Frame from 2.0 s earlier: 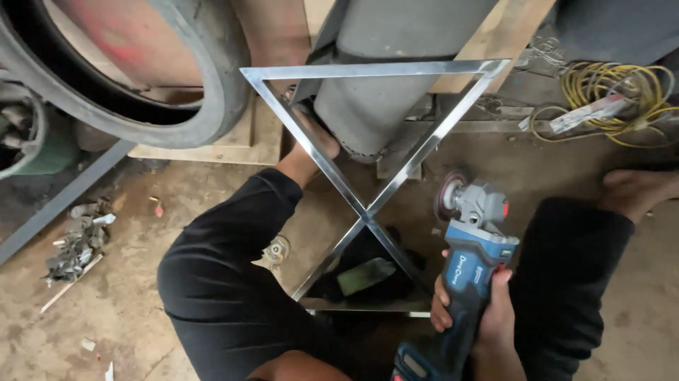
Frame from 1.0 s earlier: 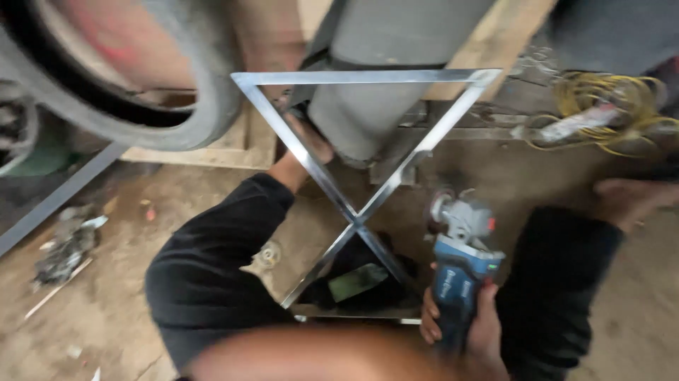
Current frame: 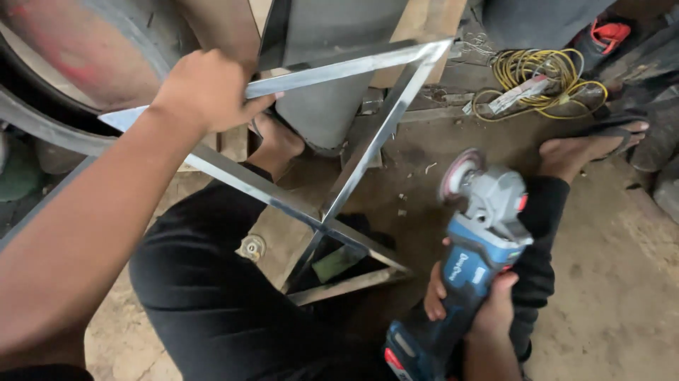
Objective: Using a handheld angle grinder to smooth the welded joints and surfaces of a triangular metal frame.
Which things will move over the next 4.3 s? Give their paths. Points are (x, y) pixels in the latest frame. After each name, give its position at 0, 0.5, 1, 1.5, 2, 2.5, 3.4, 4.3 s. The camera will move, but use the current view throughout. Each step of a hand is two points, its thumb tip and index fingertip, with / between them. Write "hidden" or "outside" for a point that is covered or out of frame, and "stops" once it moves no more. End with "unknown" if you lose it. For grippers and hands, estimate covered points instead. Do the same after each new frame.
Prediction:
hourglass-shaped steel tube frame: (323, 223) (306, 221) (316, 225) (331, 226) (326, 227) (324, 230) stops
blue and grey cordless angle grinder: (473, 259) (664, 372) (644, 231) (485, 142) (455, 150) (396, 152) (378, 157) (363, 159)
left hand: (267, 94)/(231, 90) (206, 106)/(173, 103) (235, 109)/(222, 86) (277, 115)/(252, 135) (265, 105)/(247, 114) (288, 130)/(240, 120) (292, 134)/(249, 118) (291, 134)/(253, 115)
right hand: (516, 277)/(446, 241) outside/(589, 304) (663, 265)/(613, 197) (435, 181)/(460, 130) (410, 185)/(432, 168) (367, 190)/(388, 170) (352, 195)/(373, 175) (341, 198)/(366, 162)

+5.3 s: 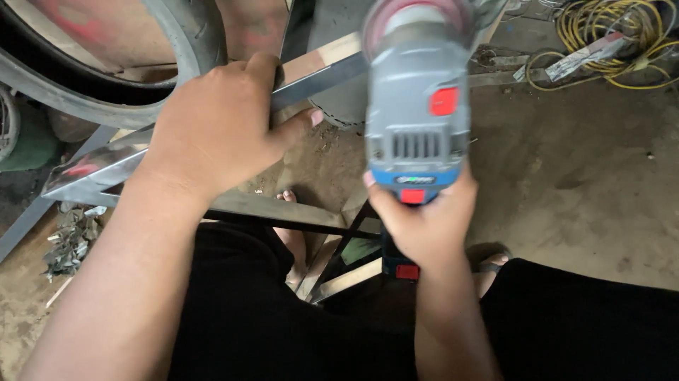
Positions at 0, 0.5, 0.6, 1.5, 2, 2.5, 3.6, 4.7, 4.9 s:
blue and grey cordless angle grinder: (417, 135) (398, 146) (371, 155) (373, 157) (435, 141) (384, 156) (425, 143) (426, 142) (399, 151)
left hand: (303, 114)/(254, 85) (310, 122)/(258, 92) (307, 126)/(265, 91) (298, 131)/(264, 88) (300, 132)/(262, 65) (295, 132)/(258, 82) (295, 135)/(258, 77) (283, 134)/(258, 87) (283, 133)/(260, 84)
right hand: (377, 181)/(403, 157) (363, 191)/(400, 147) (352, 200)/(389, 145) (351, 199)/(384, 151) (392, 182)/(420, 162) (361, 198)/(387, 152) (385, 186)/(406, 166) (382, 186)/(406, 166) (364, 195)/(380, 185)

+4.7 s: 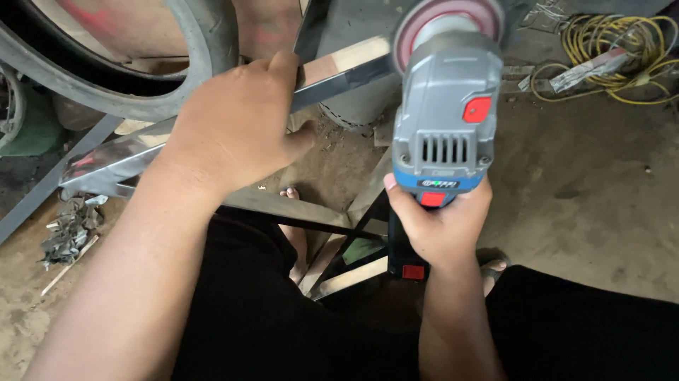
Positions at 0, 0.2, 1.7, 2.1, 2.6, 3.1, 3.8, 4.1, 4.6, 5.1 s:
blue and grey cordless angle grinder: (443, 141) (417, 148) (446, 141) (400, 152) (461, 130) (561, 133) (446, 138) (400, 146) (435, 132) (377, 150)
left hand: (299, 127)/(278, 78) (300, 125)/(280, 75) (312, 128)/(283, 77) (313, 130)/(285, 75) (310, 126)/(278, 73) (297, 116)/(278, 76) (269, 134)/(249, 89) (269, 136)/(248, 93) (262, 140)/(247, 94) (266, 136)/(251, 91)
right hand: (397, 183)/(422, 164) (379, 191)/(396, 181) (402, 183)/(429, 162) (375, 195)/(409, 145) (416, 175)/(448, 152) (480, 165)/(511, 143) (402, 183)/(434, 158) (368, 190)/(407, 147) (394, 176)/(424, 150) (349, 199)/(381, 151)

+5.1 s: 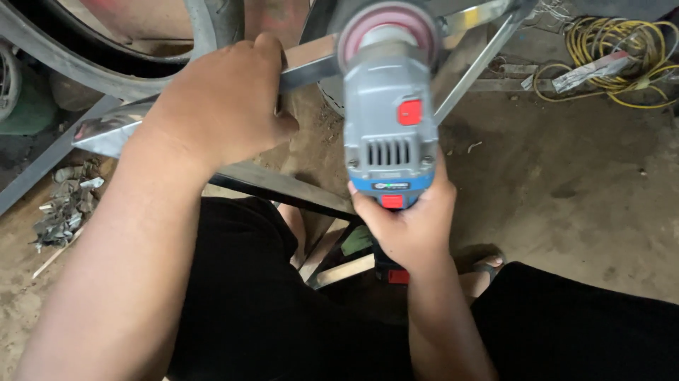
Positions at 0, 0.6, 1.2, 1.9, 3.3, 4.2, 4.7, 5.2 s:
blue and grey cordless angle grinder: (388, 142) (387, 139) (421, 129) (439, 124) (428, 131) (414, 135) (409, 137) (445, 126)
right hand: (357, 190)/(392, 143) (356, 188)/(389, 143) (379, 175)/(410, 150) (391, 168)/(418, 146) (390, 178)/(418, 151) (377, 181)/(403, 157) (373, 183)/(405, 145) (400, 171)/(427, 148)

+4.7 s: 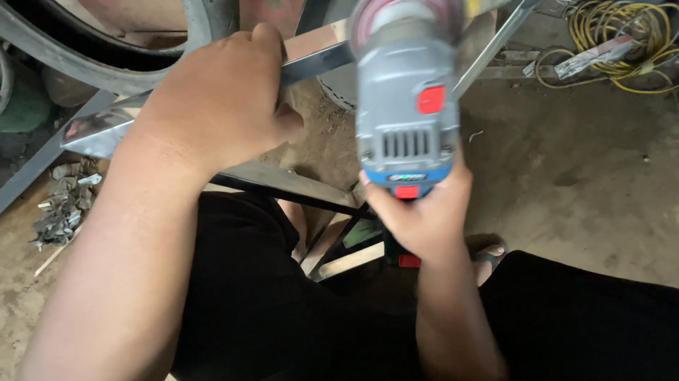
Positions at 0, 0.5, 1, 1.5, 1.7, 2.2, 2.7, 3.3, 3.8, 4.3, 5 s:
blue and grey cordless angle grinder: (405, 131) (442, 119) (429, 121) (421, 120) (464, 110) (397, 132) (444, 117) (424, 126) (473, 113) (465, 115) (454, 119)
right hand: (369, 179)/(401, 140) (397, 165)/(423, 142) (387, 168)/(420, 141) (378, 171)/(406, 144) (407, 156)/(439, 135) (362, 183)/(389, 155) (398, 165)/(427, 140) (385, 173)/(420, 138) (420, 156)/(448, 138) (415, 161)/(442, 137) (409, 161)/(440, 138)

